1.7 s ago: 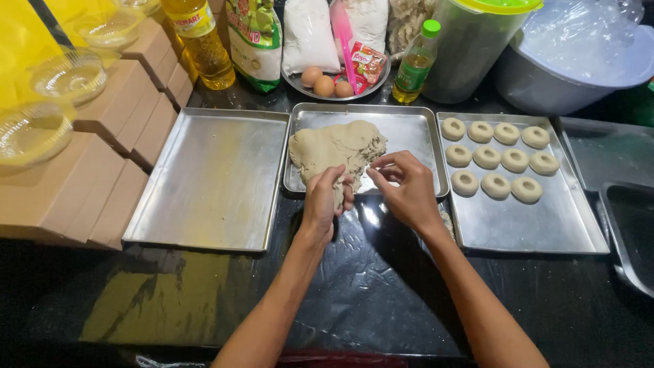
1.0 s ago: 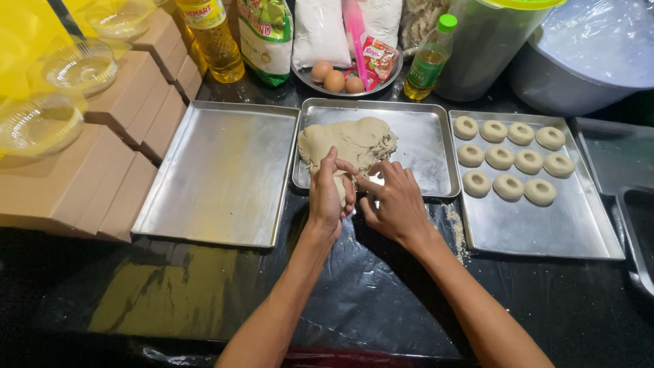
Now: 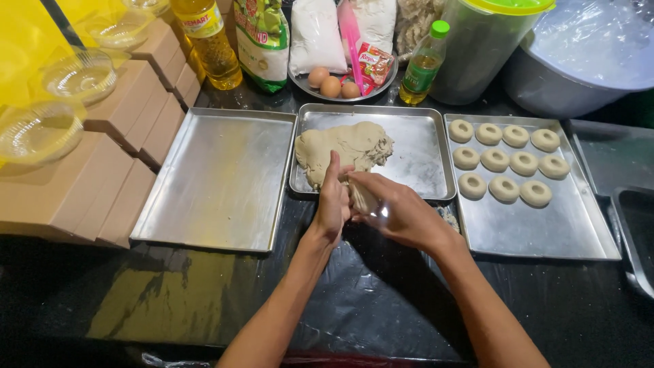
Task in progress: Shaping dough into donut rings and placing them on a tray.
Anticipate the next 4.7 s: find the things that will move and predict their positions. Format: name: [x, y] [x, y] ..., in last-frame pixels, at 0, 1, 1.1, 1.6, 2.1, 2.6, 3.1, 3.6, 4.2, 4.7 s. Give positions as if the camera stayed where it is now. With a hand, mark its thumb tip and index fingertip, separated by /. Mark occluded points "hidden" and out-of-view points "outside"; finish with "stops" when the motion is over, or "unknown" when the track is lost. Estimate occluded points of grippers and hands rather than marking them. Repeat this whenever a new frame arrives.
small piece of dough: [355, 196] [387, 186] [384, 186] [372, 202] hidden hidden hidden hidden [354, 200] [372, 187]
left hand: [329, 157]/[354, 167] [335, 160]/[354, 166] [337, 161]/[357, 166] [336, 160]/[354, 165] [343, 163]/[364, 168] [324, 163]/[389, 165] [377, 183]/[417, 194] [381, 180]/[389, 171] [350, 169]/[365, 195] [356, 166]/[397, 178]
right hand: [358, 222]/[349, 175] [370, 177]/[362, 188] [366, 181]/[359, 189] [369, 180]/[348, 181] [380, 172]/[373, 210] [335, 215]/[332, 176] [383, 191]/[384, 154] [409, 172]/[407, 154] [370, 194]/[366, 174] [376, 177]/[376, 172]

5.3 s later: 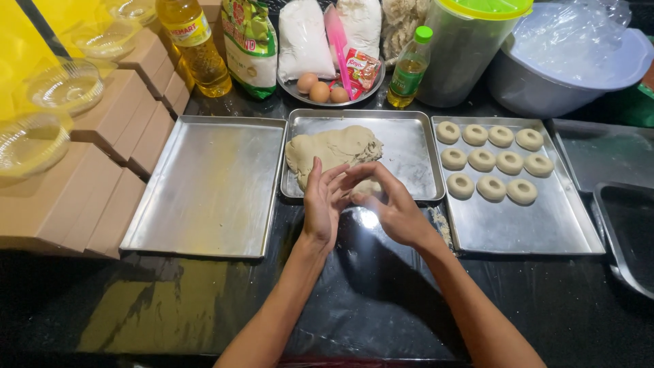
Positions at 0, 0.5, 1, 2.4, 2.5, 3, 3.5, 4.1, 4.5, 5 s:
small piece of dough: [366, 189] [362, 196] [358, 200] [355, 201] [356, 201] [358, 192] [358, 200] [358, 203] hidden hidden
left hand: [312, 163]/[350, 164] [306, 162]/[346, 163] [309, 162]/[348, 165] [313, 164]/[350, 166] [314, 164]/[350, 166] [309, 162]/[348, 164] [314, 163]/[349, 167] [314, 163]/[350, 167] [328, 168]/[364, 171] [301, 166]/[370, 164]
right hand: [354, 195]/[349, 177] [350, 194]/[339, 191] [344, 202]/[335, 195] [342, 200]/[333, 194] [345, 200]/[335, 195] [337, 204]/[343, 180] [343, 192]/[335, 194] [340, 203]/[332, 202] [367, 179]/[359, 205] [311, 236]/[312, 190]

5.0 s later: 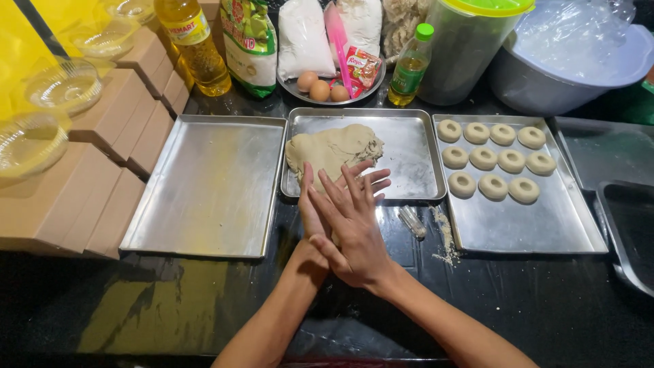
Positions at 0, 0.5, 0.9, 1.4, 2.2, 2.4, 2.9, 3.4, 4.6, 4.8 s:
left hand: [301, 164]/[371, 162] [340, 175]/[392, 189] [371, 189]/[386, 188] [357, 174]/[368, 189] [338, 168]/[365, 163] [333, 168]/[362, 167] [314, 162]/[359, 165] [334, 182]/[402, 190] [345, 183]/[402, 192] [339, 181]/[399, 185]
right hand: [311, 235]/[312, 189] [353, 193]/[352, 153] [366, 184]/[369, 158] [388, 169]/[375, 166] [350, 200]/[348, 181] [359, 187]/[359, 182] [349, 190]/[350, 187] [332, 214]/[327, 173] [347, 206]/[349, 159] [359, 192]/[348, 158]

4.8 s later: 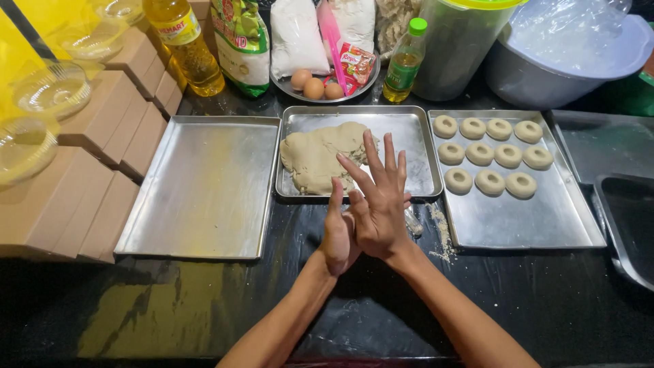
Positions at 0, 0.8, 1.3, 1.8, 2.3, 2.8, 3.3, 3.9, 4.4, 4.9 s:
small piece of dough: hidden hidden hidden hidden hidden hidden hidden [370, 214] [359, 189] [362, 195]
left hand: [332, 179]/[393, 182] [299, 168]/[348, 159] [330, 181]/[390, 190] [298, 170]/[347, 157] [330, 181]/[389, 192] [301, 171]/[353, 158] [308, 174]/[355, 167] [348, 182]/[390, 194] [363, 193]/[356, 160] [361, 187]/[354, 161]
right hand: [352, 190]/[340, 156] [307, 248]/[315, 176] [349, 196]/[355, 149] [310, 249]/[313, 184] [356, 193]/[357, 150] [312, 251]/[316, 182] [334, 215]/[338, 161] [376, 173]/[380, 134] [362, 219]/[355, 174] [353, 218]/[349, 173]

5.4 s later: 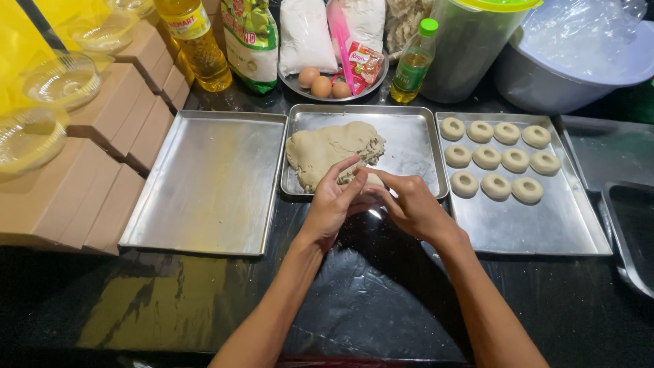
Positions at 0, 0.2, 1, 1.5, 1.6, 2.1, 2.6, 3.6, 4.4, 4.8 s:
left hand: [363, 174]/[360, 156] [363, 176]/[362, 159] [377, 194]/[367, 157] [380, 198]/[368, 162] [382, 200]/[368, 160] [360, 176]/[373, 167] [364, 177]/[366, 159] [372, 191]/[374, 186] [373, 197]/[376, 190] [372, 195]/[372, 193]
right hand: [374, 190]/[361, 165] [372, 187]/[360, 167] [370, 208]/[360, 185] [372, 216]/[356, 179] [369, 224]/[355, 180] [376, 187]/[369, 183] [378, 180]/[377, 171] [370, 205]/[377, 214] [377, 206]/[376, 219] [370, 208]/[380, 216]

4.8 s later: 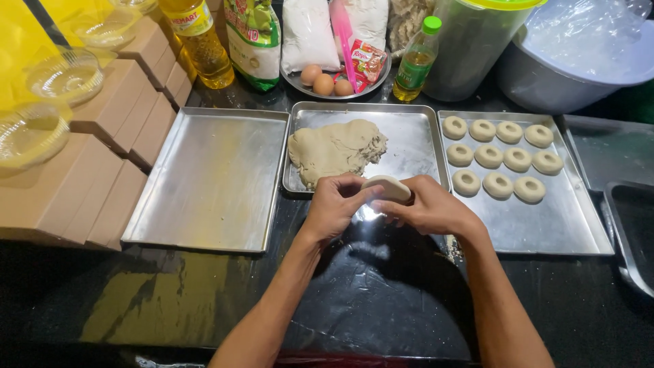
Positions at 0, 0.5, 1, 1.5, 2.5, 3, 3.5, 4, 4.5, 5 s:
left hand: [378, 192]/[378, 190] [374, 189]/[381, 187] [374, 186]/[379, 185] [374, 186]/[377, 180] [376, 191]/[377, 181] [372, 193]/[375, 186] [377, 187]/[379, 183] [385, 204]/[387, 183] [384, 200]/[383, 177] [372, 190]/[382, 181]
right hand: [376, 206]/[385, 214] [384, 187]/[390, 209] [382, 194]/[389, 209] [385, 184]/[384, 193] [381, 179]/[384, 178] [384, 180]/[383, 173] [376, 186]/[374, 165] [385, 180]/[382, 171] [393, 179]/[386, 172] [399, 183]/[386, 170]

